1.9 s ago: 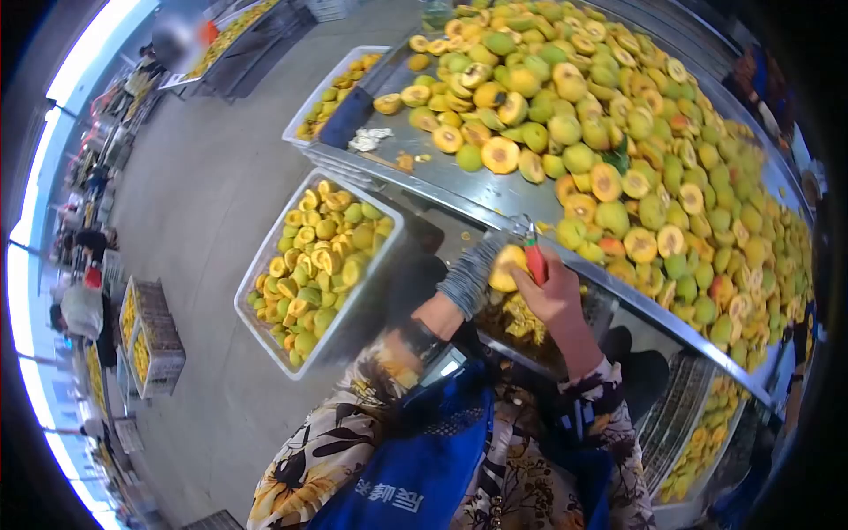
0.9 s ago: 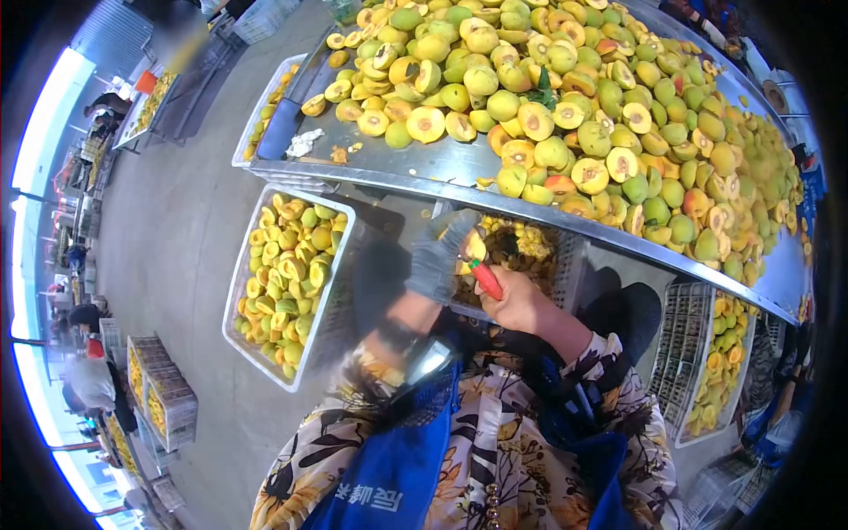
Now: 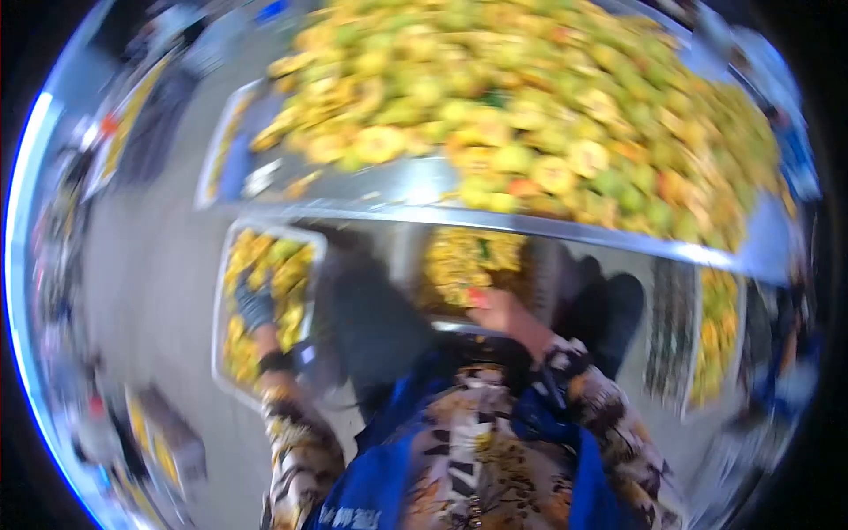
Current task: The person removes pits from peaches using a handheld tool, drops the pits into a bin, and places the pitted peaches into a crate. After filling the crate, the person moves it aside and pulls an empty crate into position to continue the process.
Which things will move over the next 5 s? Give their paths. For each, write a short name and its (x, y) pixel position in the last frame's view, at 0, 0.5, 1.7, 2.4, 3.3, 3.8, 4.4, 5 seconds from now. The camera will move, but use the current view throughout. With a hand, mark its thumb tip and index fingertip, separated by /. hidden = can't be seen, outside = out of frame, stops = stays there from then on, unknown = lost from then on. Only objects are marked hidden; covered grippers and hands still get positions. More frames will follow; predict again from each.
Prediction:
red-handled pitting tool: (477, 297) (471, 296) (451, 281) (456, 287) (450, 303) (474, 308) (510, 272) (444, 263)
large yellow peach half: (379, 143) (387, 143) (435, 259) (444, 258) (450, 272) hidden hidden hidden
yellow peach half: (417, 142) (417, 142) (417, 142) (417, 142) (417, 142) (417, 142) (422, 162) (402, 251)
left hand: (266, 273)/(249, 267) (386, 153)/(360, 134) (409, 234)/(420, 221) (421, 229)/(432, 222) (442, 244)/(447, 241) (286, 268)/(268, 265) (432, 163)/(416, 143) (367, 224)/(396, 225)
right hand: (467, 312)/(469, 299) (478, 314)/(484, 302) (443, 302)/(459, 287) (462, 309)/(466, 293) (448, 337)/(442, 330) (474, 323)/(478, 311) (490, 290)/(500, 262) (422, 278)/(431, 270)

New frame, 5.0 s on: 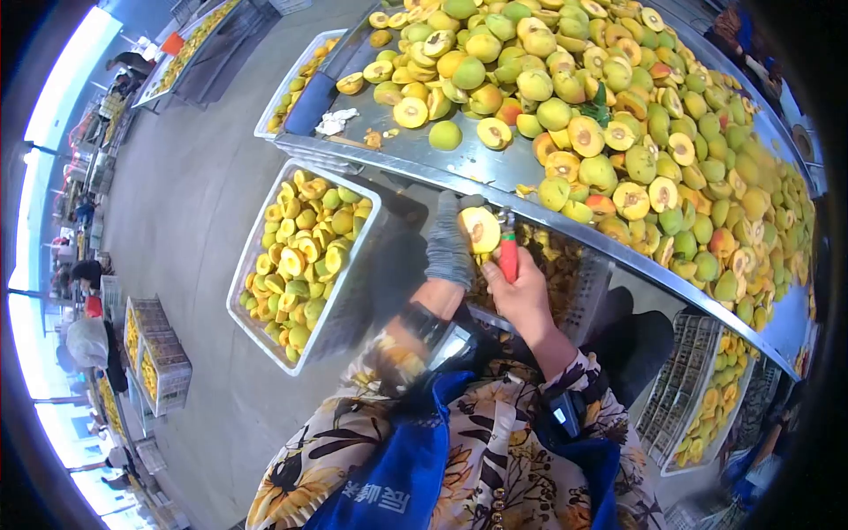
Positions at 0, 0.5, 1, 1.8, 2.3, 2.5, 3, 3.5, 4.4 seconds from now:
red-handled pitting tool: (509, 253) (502, 273) (499, 274) (490, 286) (500, 247) (526, 180) (492, 168) stops
yellow peach half: (480, 229) (504, 234) (494, 240) (492, 253) (429, 228) (327, 266) hidden hidden hidden
left hand: (450, 193)/(478, 202) (484, 208)/(501, 207) (494, 201)/(506, 204) (503, 222)/(510, 228) (411, 194)/(425, 197) (309, 246)/(317, 248) (334, 256)/(316, 236) (272, 290)/(262, 286) (254, 238)/(246, 236)
right hand: (489, 261)/(498, 256) (490, 288)/(504, 279) (492, 290)/(493, 280) (483, 312)/(479, 299) (484, 268)/(479, 268) (516, 186)/(532, 178) (491, 163)/(497, 142) (509, 163)/(523, 149) (355, 199)/(356, 183)

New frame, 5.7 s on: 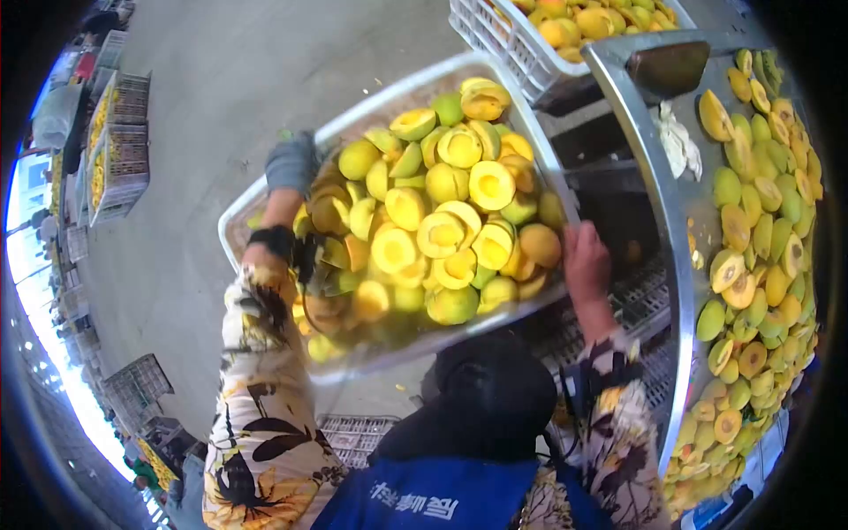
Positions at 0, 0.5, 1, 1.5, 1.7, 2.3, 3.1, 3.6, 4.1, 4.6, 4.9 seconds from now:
white crate of pitted peach halves: (408, 215) (404, 208) (402, 205) (391, 209) (389, 205) (391, 206) (396, 202) (395, 206) (400, 196) (395, 206) (397, 208)
left hand: (324, 143)/(312, 139) (318, 145)/(310, 139) (331, 132)/(319, 125) (354, 250)/(339, 202) (350, 234)/(342, 203) (326, 230)/(319, 209) (368, 170)/(361, 128) (417, 222)/(417, 180) (528, 228)/(529, 184) (438, 256)/(453, 227) (273, 217)/(260, 202)
right hand: (564, 218)/(575, 225) (564, 208)/(575, 215) (558, 199)/(572, 204) stops

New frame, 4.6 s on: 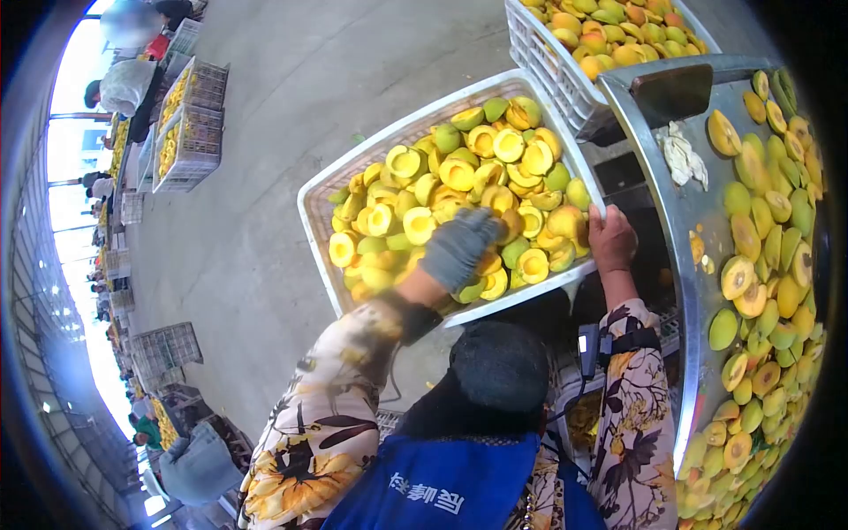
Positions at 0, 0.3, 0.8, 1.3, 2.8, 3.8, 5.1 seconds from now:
left hand: (483, 246)/(499, 223) (348, 197)/(339, 184) (495, 209)/(508, 187) (346, 205)/(332, 186) (443, 183)/(437, 141) (348, 242)/(328, 210) (468, 266)/(490, 251)

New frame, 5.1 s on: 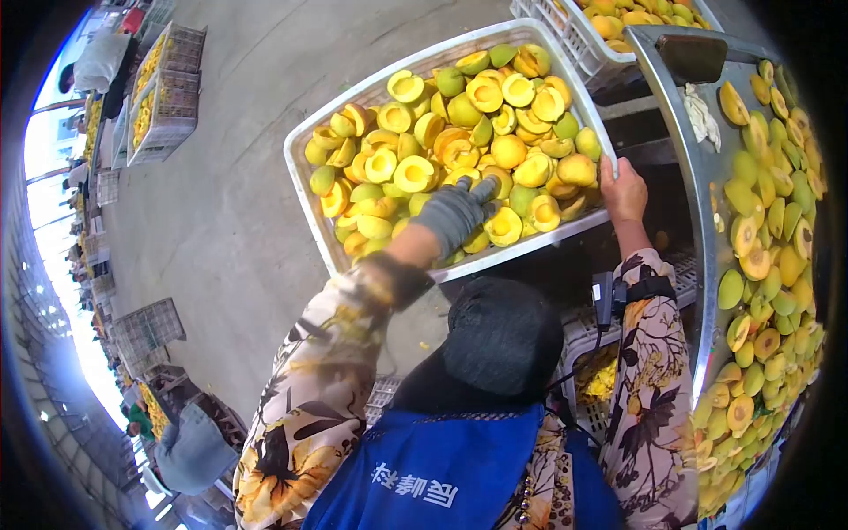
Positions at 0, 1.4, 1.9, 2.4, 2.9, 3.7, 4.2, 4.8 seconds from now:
left hand: (477, 211)/(501, 196) (573, 247)/(572, 222) (566, 184)/(590, 161) (540, 106)/(556, 82) (533, 64)/(531, 48) (535, 92)/(539, 87) (421, 98)/(409, 79) (382, 90)/(386, 83)

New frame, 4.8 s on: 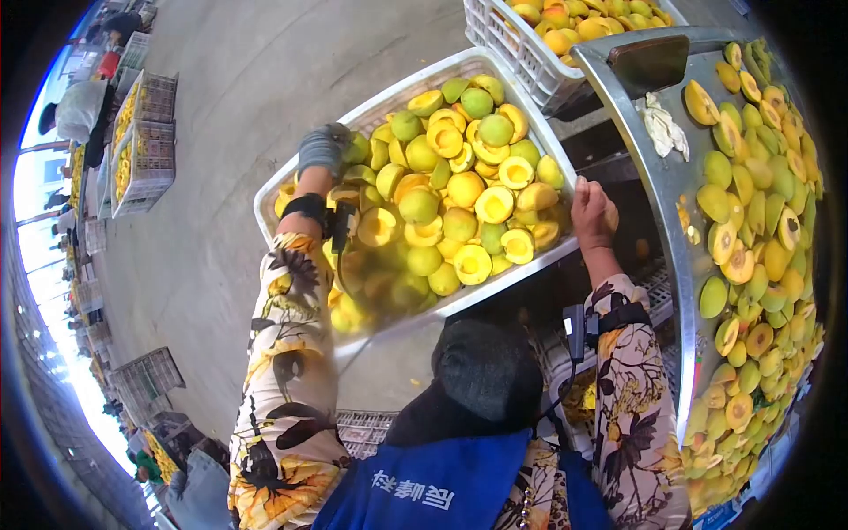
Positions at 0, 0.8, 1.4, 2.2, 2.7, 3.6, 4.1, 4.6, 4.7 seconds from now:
left hand: (341, 140)/(344, 133) (473, 190)/(463, 179) (492, 249)/(485, 214) (361, 269)/(352, 257) (348, 192)/(338, 168) (442, 185)/(419, 145) (475, 173)/(463, 142) (561, 196)/(552, 153) (561, 210)/(557, 181)
right hand: (579, 182)/(586, 195) (579, 179)/(585, 193) (578, 185)/(587, 184) (572, 360)/(581, 344) (575, 371)/(583, 354) (559, 371)/(564, 356) (578, 358)/(585, 342) stops

